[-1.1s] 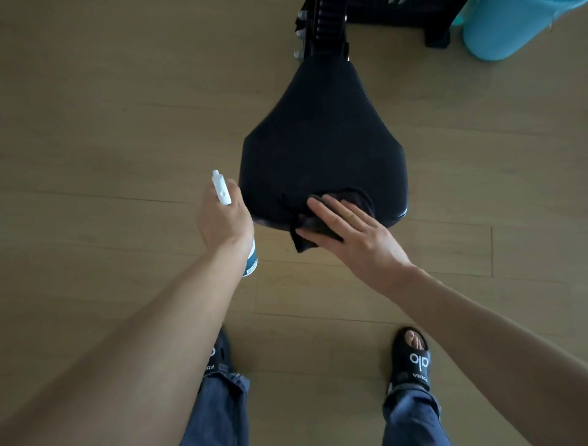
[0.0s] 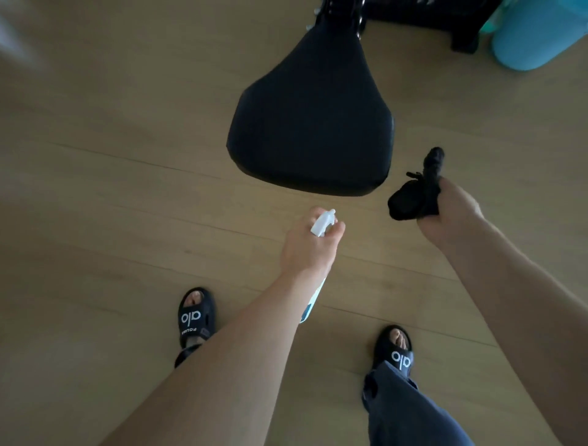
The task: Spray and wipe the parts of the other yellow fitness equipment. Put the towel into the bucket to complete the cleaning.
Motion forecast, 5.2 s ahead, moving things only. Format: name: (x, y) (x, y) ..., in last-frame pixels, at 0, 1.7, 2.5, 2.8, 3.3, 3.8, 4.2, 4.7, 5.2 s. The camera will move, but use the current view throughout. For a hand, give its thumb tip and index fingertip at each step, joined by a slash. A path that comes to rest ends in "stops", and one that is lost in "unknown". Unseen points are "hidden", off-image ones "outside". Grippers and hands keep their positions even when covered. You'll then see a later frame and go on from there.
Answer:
white spray bottle with teal label: (317, 280) (169, 221) (225, 219) (238, 235) (274, 224) (278, 223) (317, 244) outside outside
black towel: (418, 190) (310, 94) (261, 128) (314, 158) (374, 131) (394, 132) (390, 195) outside outside
left hand: (340, 218)/(335, 222) (192, 146)/(190, 158) (225, 146)/(221, 168) (245, 161)/(241, 191) (283, 159)/(277, 169) (284, 158)/(277, 163) (359, 178)/(347, 191) outside unknown
right hand: (430, 173)/(421, 174) (324, 94)/(322, 102) (241, 156)/(228, 143) (310, 181)/(294, 163) (377, 141)/(380, 120) (402, 140)/(386, 148) (408, 185)/(395, 187) outside outside

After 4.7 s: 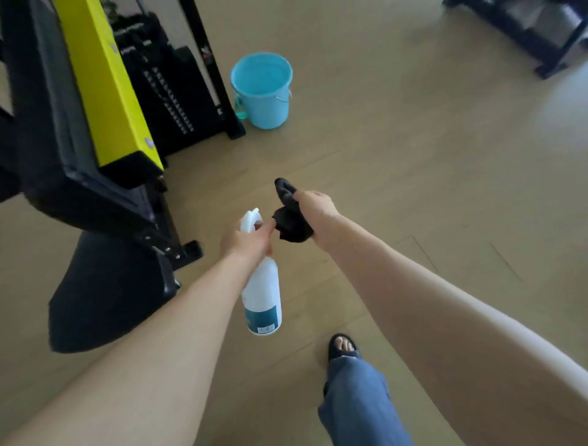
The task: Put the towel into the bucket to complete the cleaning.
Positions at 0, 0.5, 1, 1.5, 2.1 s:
white spray bottle with teal label: (261, 279) (331, 133) (277, 79) (261, 44) (263, 99)
black towel: (290, 216) (334, 93) (295, 51) (280, 25) (266, 65)
left hand: (270, 215)/(267, 232) (334, 64)/(327, 88) (272, 52)/(270, 53) (254, 43)/(252, 47) (258, 98)/(260, 98)
right hand: (288, 205)/(285, 201) (332, 79)/(327, 79) (295, 40)/(289, 36) (277, 13)/(273, 15) (266, 58)/(263, 54)

